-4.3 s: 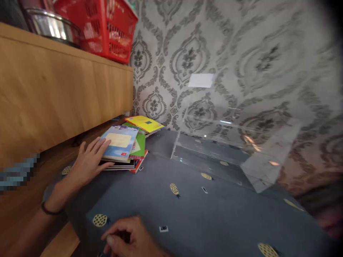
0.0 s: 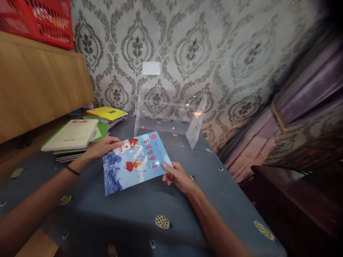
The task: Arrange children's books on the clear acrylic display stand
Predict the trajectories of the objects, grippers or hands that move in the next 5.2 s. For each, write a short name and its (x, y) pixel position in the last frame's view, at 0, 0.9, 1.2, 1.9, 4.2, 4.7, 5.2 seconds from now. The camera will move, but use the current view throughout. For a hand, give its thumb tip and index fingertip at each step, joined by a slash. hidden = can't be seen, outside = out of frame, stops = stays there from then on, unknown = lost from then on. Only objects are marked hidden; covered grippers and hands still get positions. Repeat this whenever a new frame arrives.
blue illustrated children's book: (136, 161) (135, 170) stops
left hand: (124, 144)/(120, 150) (126, 151)/(126, 154) stops
right hand: (160, 164)/(163, 174) (122, 175)/(124, 160) (143, 164)/(146, 154) (151, 162)/(151, 154) unknown

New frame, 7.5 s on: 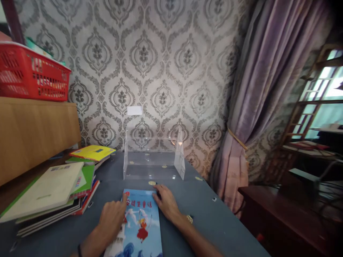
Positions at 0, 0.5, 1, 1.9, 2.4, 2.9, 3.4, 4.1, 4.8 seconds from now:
blue illustrated children's book: (138, 225) (133, 219) stops
left hand: (116, 215)/(125, 199) (147, 212)/(153, 205) (138, 196)/(142, 189) (131, 189)/(136, 189) (133, 205)/(137, 190) outside/(150, 232) outside outside/(143, 226) (132, 209)/(135, 192)
right hand: (155, 194)/(152, 188) (155, 192)/(151, 189) (154, 192)/(151, 189) (138, 213)/(136, 197) (145, 202)/(142, 192) (146, 202)/(143, 192) (145, 202)/(143, 192) (143, 210)/(139, 201) (135, 210)/(133, 196)

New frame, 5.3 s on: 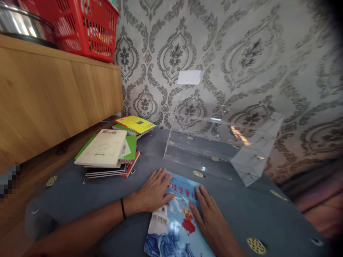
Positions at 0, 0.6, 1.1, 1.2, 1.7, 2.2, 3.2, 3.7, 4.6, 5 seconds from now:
left hand: (173, 197)/(171, 177) (162, 174)/(163, 170) (142, 136)/(140, 132) (143, 137)/(141, 132) (142, 126)/(138, 128) (144, 135)/(141, 134) (155, 181)/(159, 176) (105, 158)/(106, 151) (107, 164)/(109, 154) outside/(174, 225)
right hand: (190, 203)/(193, 188) (183, 194)/(183, 180) (184, 194)/(183, 180) (184, 194)/(183, 180) (184, 194)/(183, 180) (184, 194)/(183, 180) (183, 199)/(182, 184) stops

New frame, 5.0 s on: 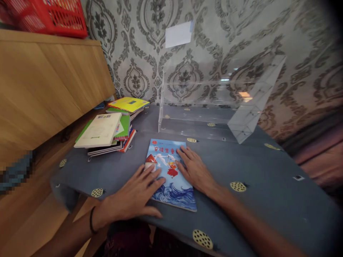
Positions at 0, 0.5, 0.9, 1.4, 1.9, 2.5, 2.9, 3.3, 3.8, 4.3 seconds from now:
left hand: (161, 216)/(166, 179) (166, 192)/(170, 165) (168, 161)/(168, 145) (167, 158)/(163, 144) (164, 156)/(164, 144) (160, 153)/(161, 144) (155, 151)/(159, 143) (153, 147)/(155, 138) (156, 150)/(158, 141) (155, 150)/(157, 141)
right hand: (175, 160)/(175, 150) (177, 162)/(175, 151) (178, 161)/(175, 151) (185, 157)/(184, 149) (185, 156)/(184, 149) (186, 154)/(183, 142) (158, 153)/(158, 141) (168, 150)/(172, 140) (169, 150)/(171, 141) (155, 178)/(159, 159)

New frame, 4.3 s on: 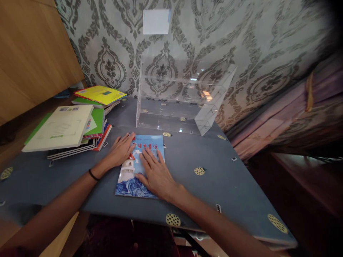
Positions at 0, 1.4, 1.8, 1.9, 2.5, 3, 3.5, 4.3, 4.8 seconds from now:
blue illustrated children's book: (143, 163) (144, 162) (142, 160) (140, 159) (141, 160) (144, 153) (143, 141) (146, 130) (151, 117)
left hand: (133, 145)/(135, 136) (135, 145)/(138, 142) (133, 141)/(135, 137) (132, 139)/(133, 136) (130, 138)/(132, 135) (129, 132)/(131, 128) (125, 123)/(126, 122) (134, 121)/(136, 117) unknown
right hand: (133, 175)/(137, 155) (151, 166)/(149, 153) (157, 159)/(164, 141) (159, 156)/(159, 143) (163, 157)/(156, 151) (165, 149)/(160, 144) (164, 135)/(158, 130) (162, 125)/(158, 121) (163, 119)/(160, 118)

